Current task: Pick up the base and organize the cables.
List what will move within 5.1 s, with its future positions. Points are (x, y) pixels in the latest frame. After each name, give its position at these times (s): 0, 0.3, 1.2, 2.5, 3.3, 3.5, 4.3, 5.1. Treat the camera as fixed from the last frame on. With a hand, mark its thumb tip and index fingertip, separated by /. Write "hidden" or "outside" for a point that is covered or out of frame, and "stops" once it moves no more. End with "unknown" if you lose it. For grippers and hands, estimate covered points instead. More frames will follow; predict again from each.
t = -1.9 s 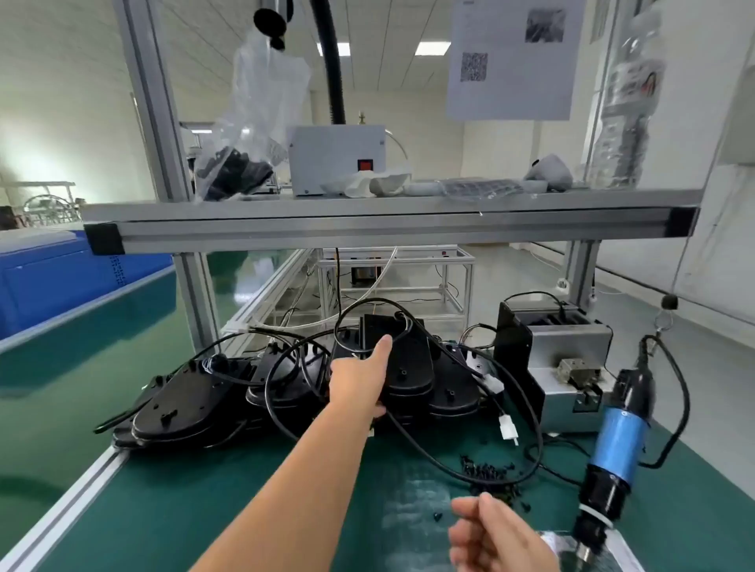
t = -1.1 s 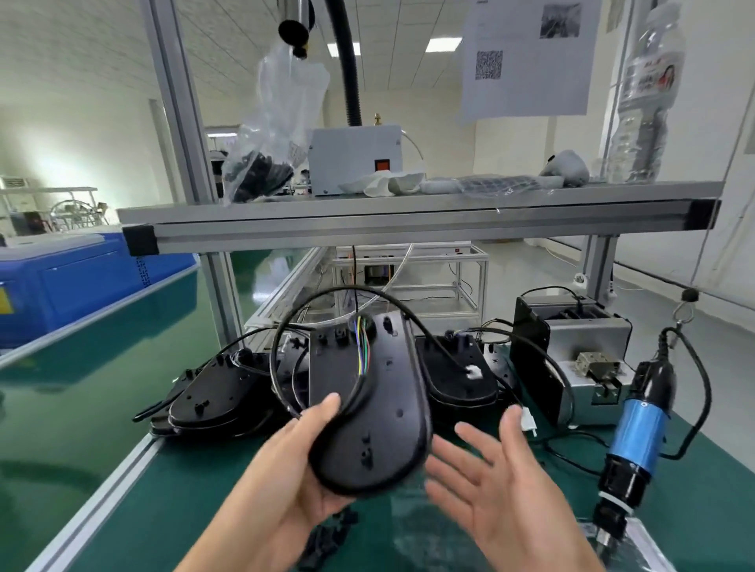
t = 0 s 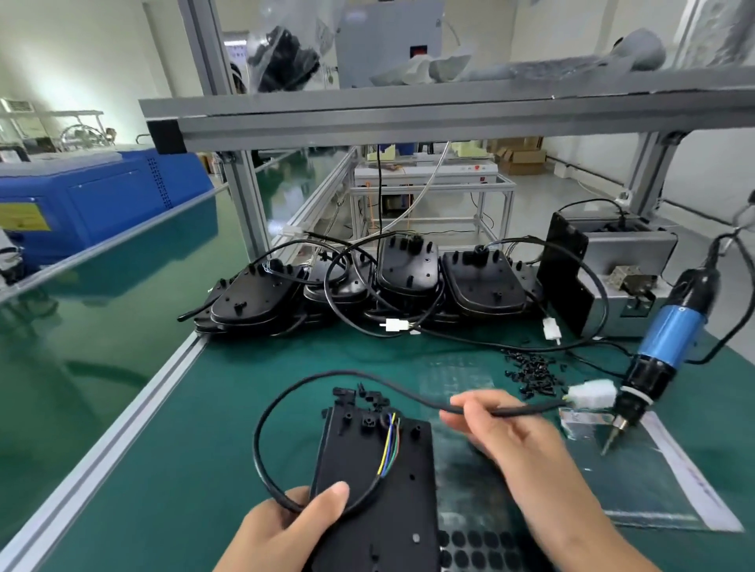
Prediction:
black plastic base with cable: (377, 501) (410, 494) (396, 491) (407, 503) (369, 456) (368, 482) (387, 443) (410, 491)
left hand: (344, 477)/(363, 495) (387, 482)/(392, 519) (262, 150)/(273, 169) (136, 207)/(170, 214) (210, 256)/(243, 257) (200, 257)/(228, 256) (118, 309)/(150, 313) (339, 384)/(346, 378)
right hand: (465, 408)/(449, 407) (501, 421)/(481, 420) (257, 255)/(255, 294) (256, 369)/(250, 406) (215, 311)/(203, 351) (214, 320)/(208, 354) (308, 496)/(351, 516) (435, 432)/(398, 414)

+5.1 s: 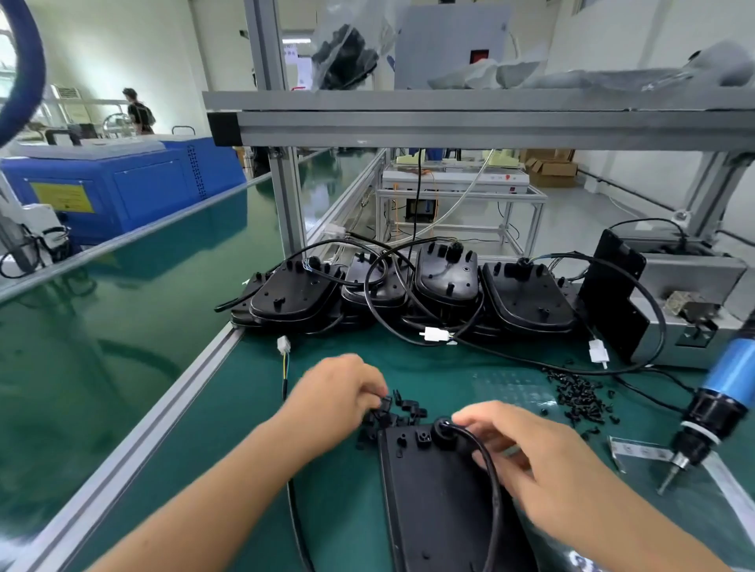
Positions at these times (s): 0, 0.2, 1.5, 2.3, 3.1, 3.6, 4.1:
black plastic base with cable: (448, 509) (449, 508) (449, 515) (457, 521) (450, 543) (460, 539) (460, 539)
small black cable clamp: hidden hidden (422, 403) (432, 427) (431, 450) hidden hidden
left hand: (378, 390)/(385, 384) (402, 410)/(399, 394) (416, 404)/(432, 392) (433, 418)/(441, 422) (422, 445)/(425, 445) (562, 398)/(563, 395) (552, 409)/(543, 406)
right hand: (484, 452)/(450, 430) (482, 469)/(458, 446) (456, 423)/(426, 423) (429, 422)/(437, 429) (434, 440)/(440, 436) (637, 382)/(628, 379) outside

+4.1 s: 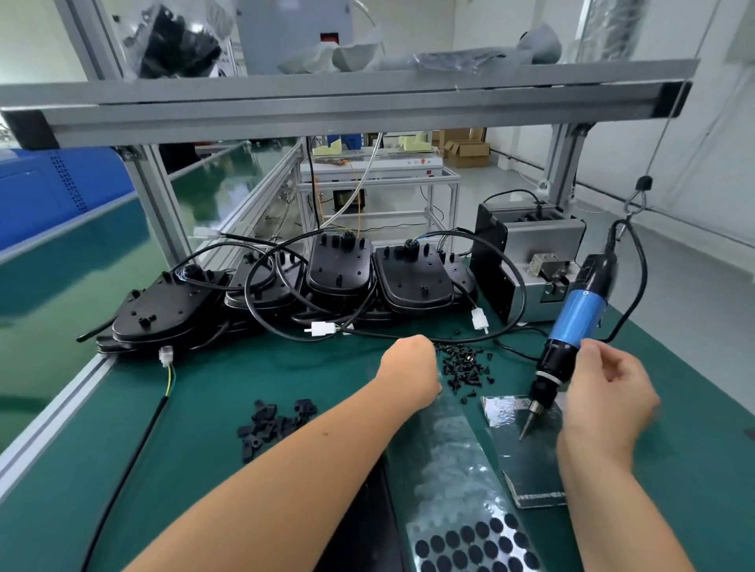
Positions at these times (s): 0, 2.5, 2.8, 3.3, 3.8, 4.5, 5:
black plastic base with cable: (366, 525) (335, 535) (339, 523) (341, 521) (340, 523) (334, 528) (316, 541)
blue and black electric screwdriver: (577, 318) (436, 247) (411, 268) (331, 283) (299, 299) (268, 314) (271, 310)
left hand: (437, 382)/(427, 381) (321, 449)/(298, 456) (308, 427)/(304, 438) (303, 433)/(298, 436) (302, 432)/(298, 436) (304, 432)/(294, 441) (297, 434)/(295, 445)
right hand: (593, 345)/(588, 340) (476, 236)/(395, 261) (456, 257)/(377, 284) (343, 270)/(321, 270) (307, 290)/(290, 294) (278, 303)/(261, 315) (318, 290)/(261, 338)

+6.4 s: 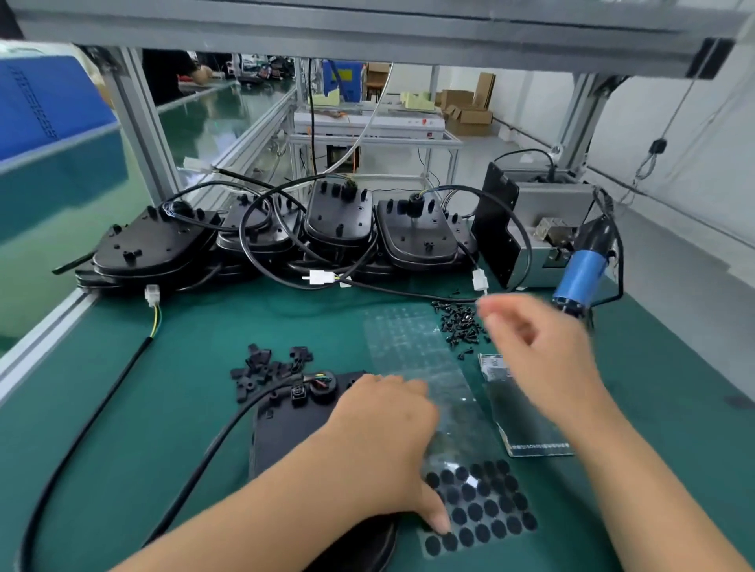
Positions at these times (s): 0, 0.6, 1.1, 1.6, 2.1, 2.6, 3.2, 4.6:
black plastic base with cable: (301, 442) (301, 442) (301, 442) (301, 442) (301, 442) (301, 442) (301, 442) (325, 471)
clear sheet of black round stickers: (454, 436) (438, 384) (429, 384) (430, 389) (428, 391) (430, 395) (366, 366) (366, 366)
left hand: (457, 514)/(425, 424) (439, 398)/(439, 378) (431, 383)/(431, 391) (434, 382)/(427, 390) (434, 385)/(432, 386) (436, 391)/(431, 387) (373, 326)/(390, 305) (286, 345)/(309, 337)
right hand: (485, 318)/(471, 298) (434, 405)/(433, 373) (433, 383)/(431, 380) (439, 386)/(439, 365) (439, 384)/(443, 387) (440, 390)/(441, 395) (392, 420)/(395, 441) (344, 413)/(344, 420)

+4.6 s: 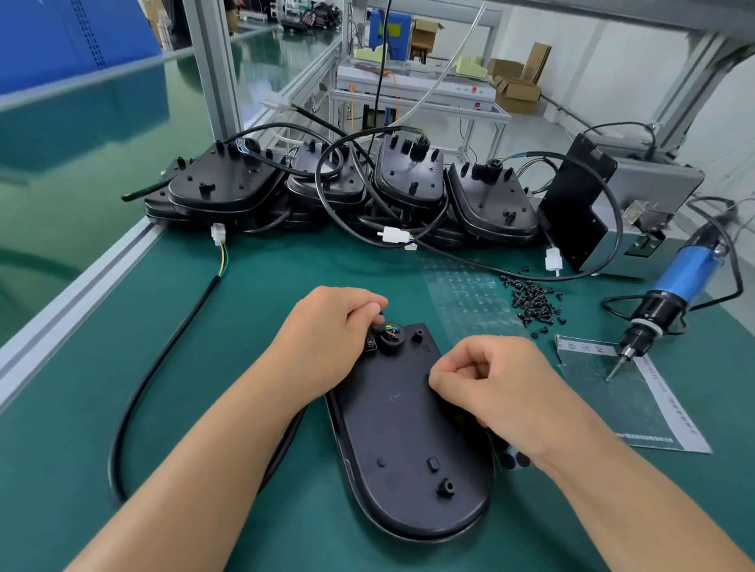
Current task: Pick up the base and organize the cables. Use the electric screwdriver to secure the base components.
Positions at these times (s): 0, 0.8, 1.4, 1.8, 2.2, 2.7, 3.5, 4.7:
black plastic base with cable: (407, 430) (403, 428) (417, 438) (399, 416) (390, 364) (101, 325) outside hidden
small black cable clamp: (369, 343) (369, 343) (369, 343) (365, 309) (359, 268) (79, 230) hidden hidden
left hand: (369, 299)/(389, 294) (171, 334)/(157, 347) (419, 294)/(422, 288) (355, 339)/(292, 353) (339, 331)/(295, 295) (147, 344)/(75, 284) unknown
right hand: (429, 375)/(431, 382) (437, 352)/(443, 364) (472, 372)/(490, 378) (442, 368)/(456, 372) (437, 341)/(433, 308) (206, 283)/(203, 263) outside (327, 283)/(309, 282)

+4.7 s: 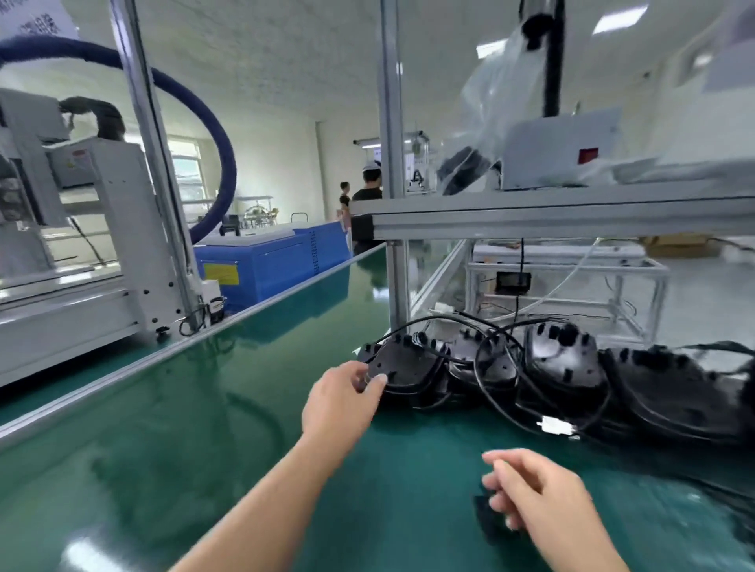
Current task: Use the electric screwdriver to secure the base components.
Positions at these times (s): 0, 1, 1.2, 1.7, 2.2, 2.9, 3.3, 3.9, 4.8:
black plastic base with cable: (405, 363) (415, 515) (434, 542) outside outside outside outside outside outside
left hand: (379, 372)/(368, 369) outside outside outside (387, 364)/(409, 372) (408, 316)/(419, 308) (361, 288)/(369, 286) (363, 314)/(371, 319) (501, 491)/(542, 473)
right hand: (496, 474)/(481, 472) (491, 420)/(491, 437) (516, 377)/(505, 375) (684, 445)/(651, 454) outside (396, 411)/(385, 457) (383, 404)/(405, 457) (414, 556)/(441, 563) outside

